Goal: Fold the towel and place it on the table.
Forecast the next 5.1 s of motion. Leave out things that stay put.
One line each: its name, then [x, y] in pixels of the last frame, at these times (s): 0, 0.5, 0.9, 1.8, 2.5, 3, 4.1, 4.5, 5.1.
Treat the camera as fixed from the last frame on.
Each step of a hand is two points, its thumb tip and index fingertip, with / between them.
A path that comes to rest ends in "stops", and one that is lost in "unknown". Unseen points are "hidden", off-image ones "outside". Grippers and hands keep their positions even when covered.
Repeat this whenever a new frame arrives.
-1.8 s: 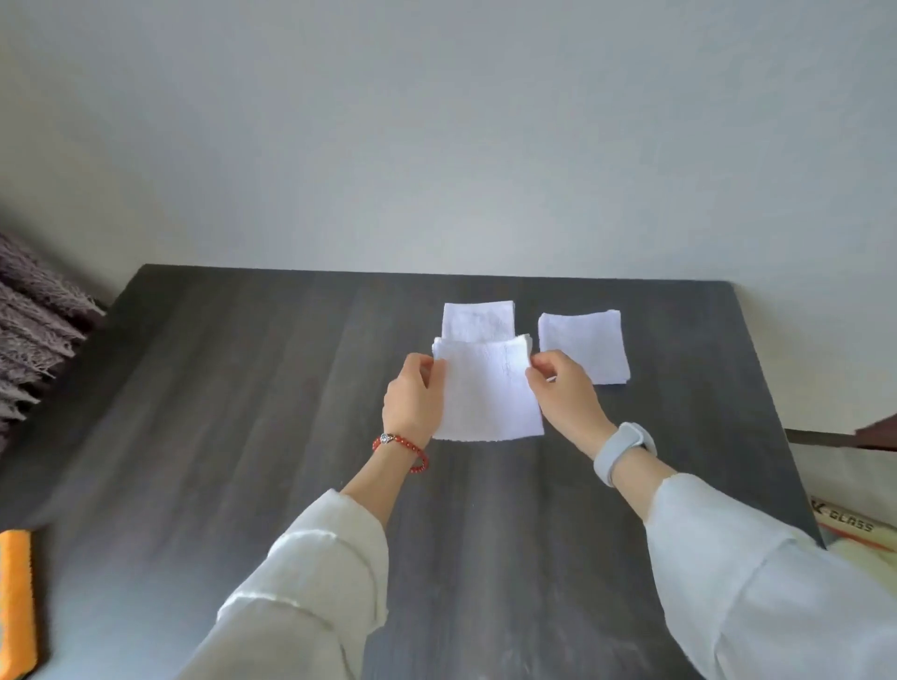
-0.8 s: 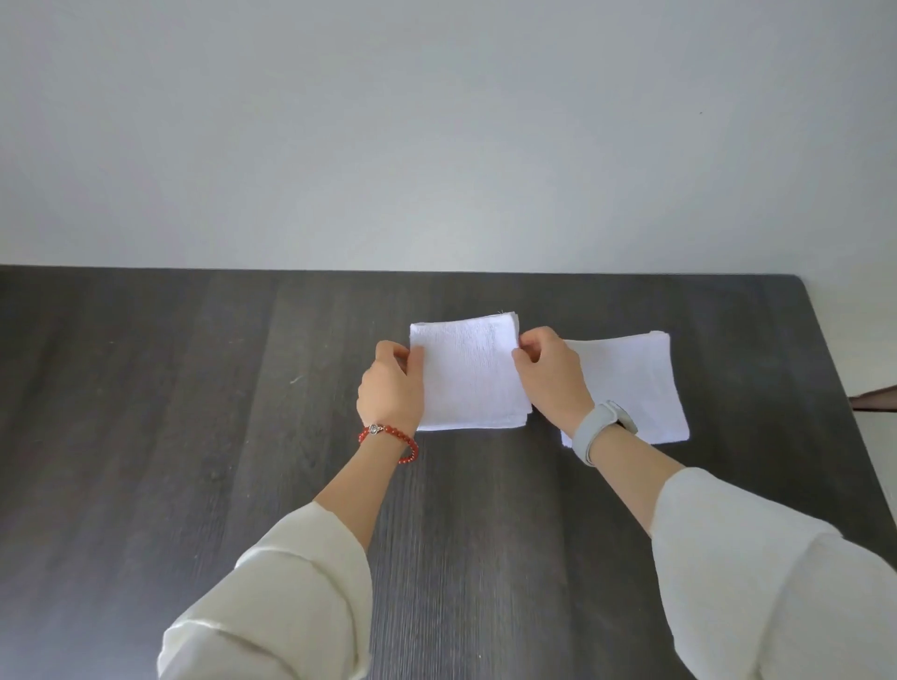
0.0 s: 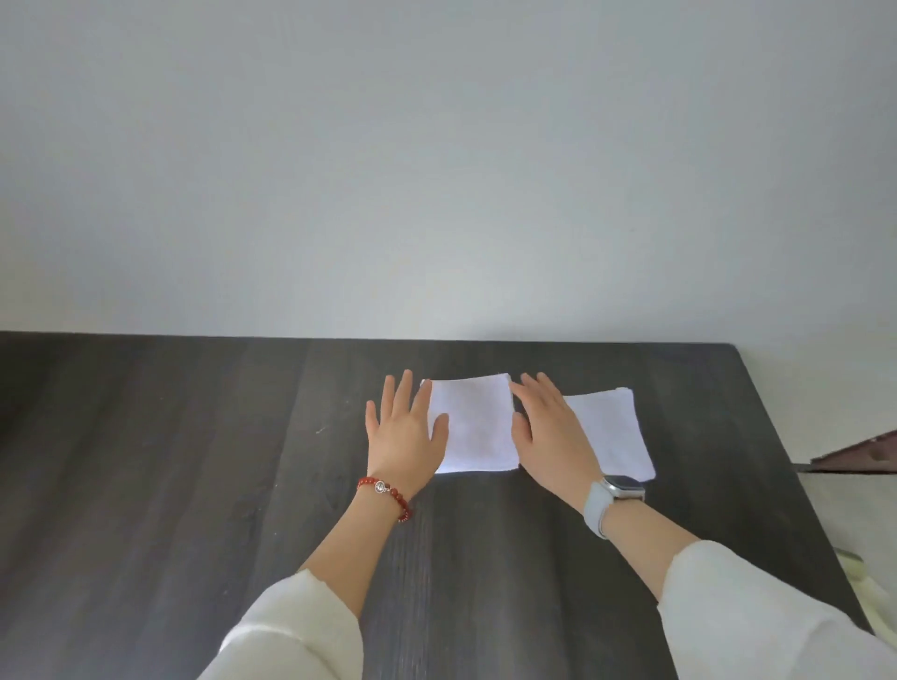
left hand: [440, 409]/[426, 374] outside/[765, 629] unknown
right hand: [517, 407]/[512, 375] outside unknown

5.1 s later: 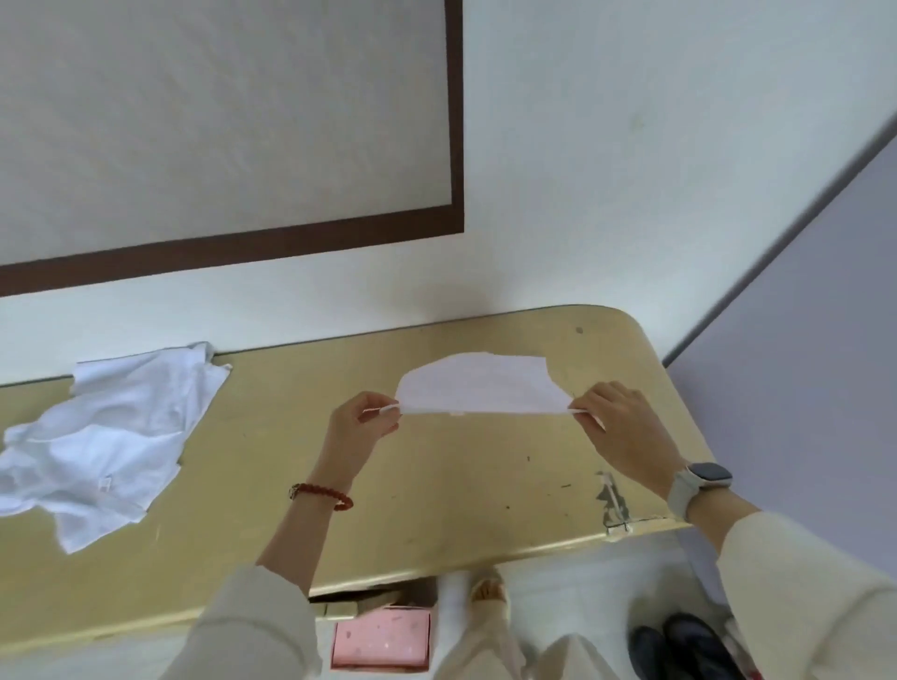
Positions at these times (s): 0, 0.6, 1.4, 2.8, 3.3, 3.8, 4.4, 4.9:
white towel: [481, 386] [501, 435] [497, 431] [493, 430] [498, 426] [437, 434] [418, 430] [418, 429]
left hand: [395, 413]/[400, 411] [425, 428]/[426, 444] [419, 398]/[423, 408] [464, 391]/[469, 395] [486, 421]/[472, 404] [413, 420]/[403, 395] [454, 498]/[451, 494] [434, 496]/[440, 493]
right hand: [582, 417]/[577, 418] [576, 418]/[569, 423] [562, 385]/[558, 387] [502, 382]/[498, 392] [514, 412]/[506, 394] [505, 454]/[492, 444] [505, 475]/[499, 478] [502, 472]/[494, 471]

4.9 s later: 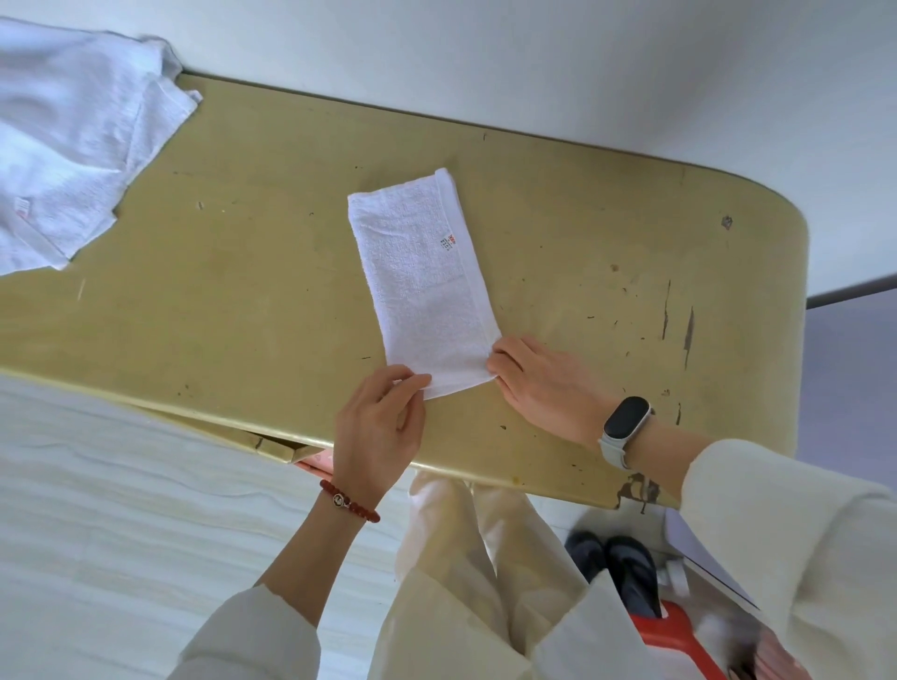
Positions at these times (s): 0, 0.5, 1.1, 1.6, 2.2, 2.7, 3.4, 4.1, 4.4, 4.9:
white towel: [426, 285] [422, 271] [420, 282] [412, 258] [411, 249] [408, 249] [409, 248] [417, 246] [409, 227] [355, 226]
left hand: [413, 382]/[425, 379] [399, 359]/[404, 358] [391, 377]/[401, 379] [370, 286]/[370, 290] [351, 198]/[358, 208] [350, 195]/[345, 214] [386, 242]/[374, 213] [360, 221]/[355, 229] [358, 201]/[355, 211] [265, 189]/[290, 210]
right hand: [516, 379]/[507, 375] [516, 359]/[488, 346] [496, 351]/[493, 360] [482, 274]/[466, 273] [446, 181]/[441, 181] [442, 178]/[446, 179] [420, 245]/[440, 211] [469, 224]/[467, 229] [453, 205]/[459, 209] [408, 164]/[404, 179]

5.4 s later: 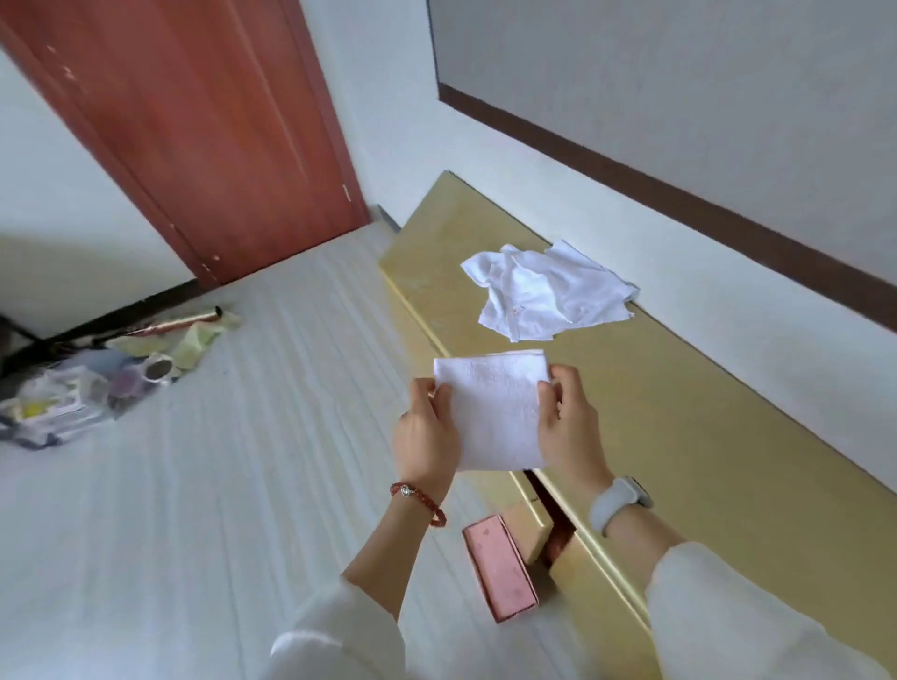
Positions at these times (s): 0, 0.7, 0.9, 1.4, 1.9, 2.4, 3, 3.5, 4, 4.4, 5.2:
white towel: [495, 411] outside outside outside outside outside outside outside outside outside hidden
left hand: [435, 383]/[434, 388] outside outside outside outside outside outside outside outside outside outside
right hand: [546, 380]/[541, 379] outside outside outside outside outside outside outside outside outside outside

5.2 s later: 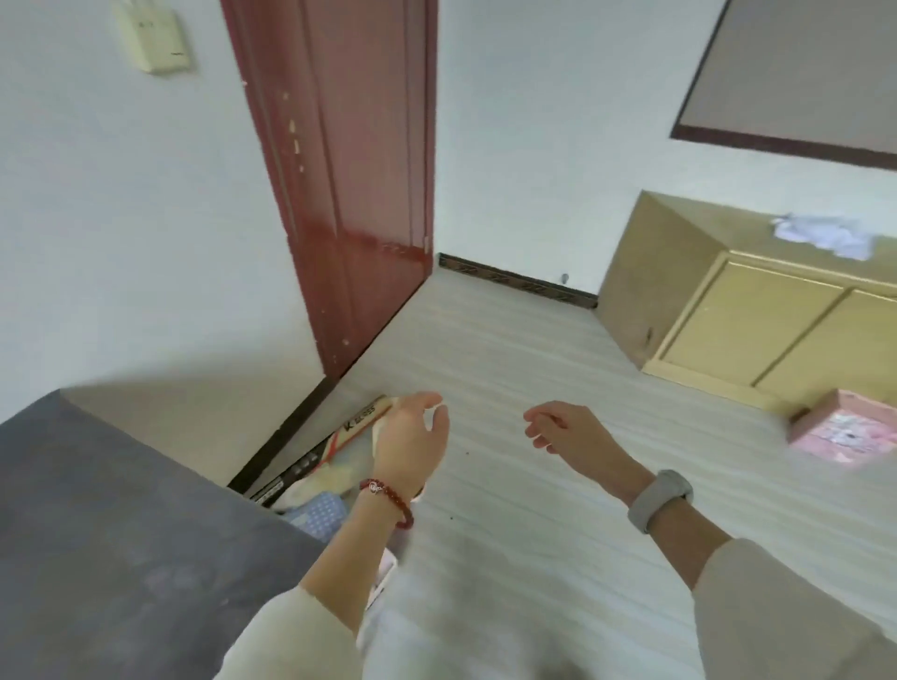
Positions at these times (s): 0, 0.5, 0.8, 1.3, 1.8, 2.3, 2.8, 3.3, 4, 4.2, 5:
white towel: hidden hidden hidden [829, 223] [829, 223] [834, 220] [895, 197] outside outside outside outside
left hand: [439, 406]/[438, 399] [830, 333]/[825, 331] [850, 270]/[848, 271] outside [858, 220]/[853, 221] [823, 223]/[821, 225] [891, 193]/[879, 199] outside outside outside outside
right hand: [536, 415]/[520, 420] outside/[885, 376] outside outside outside [847, 233]/[846, 229] outside outside outside outside outside

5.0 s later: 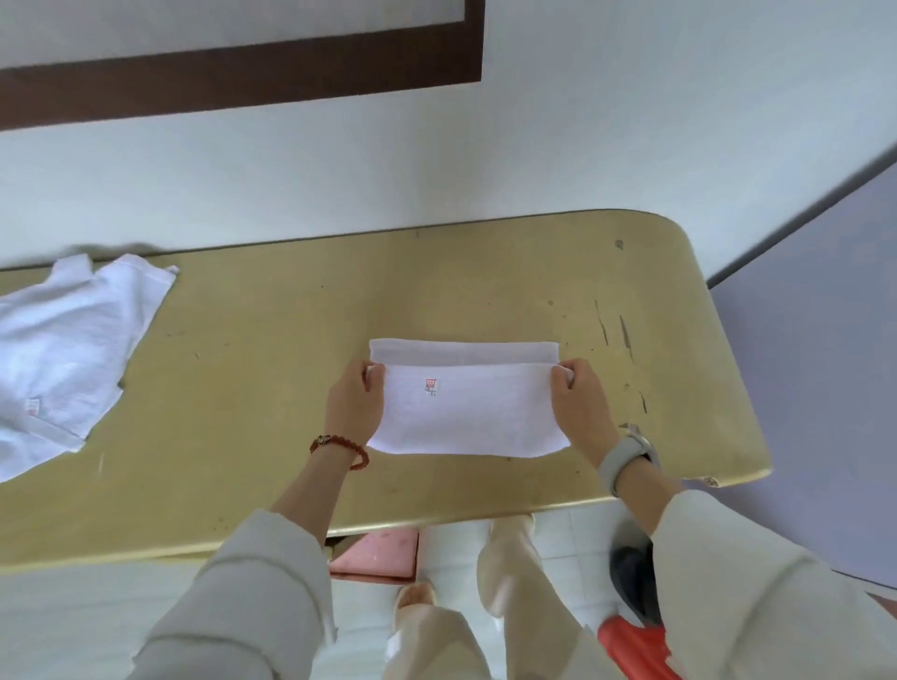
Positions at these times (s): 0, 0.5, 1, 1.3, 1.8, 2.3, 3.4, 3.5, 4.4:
white towel: [467, 397] [496, 371] [490, 373] [490, 371] [493, 365] [493, 365] [399, 369] [397, 368] [392, 361]
left hand: [373, 368]/[378, 381] [399, 348]/[408, 352] [394, 351]/[400, 357] [394, 346]/[395, 358] [432, 345]/[433, 327] [475, 364]/[459, 343] [467, 456]/[442, 456] [468, 448]/[440, 453] [430, 441]/[430, 444]
right hand: [559, 368]/[551, 374] [576, 304]/[566, 310] [568, 302]/[562, 311] [565, 301]/[564, 308] [536, 324]/[522, 308] [523, 341]/[513, 327] [503, 401]/[506, 416] [504, 399]/[506, 414] [485, 405]/[486, 401]

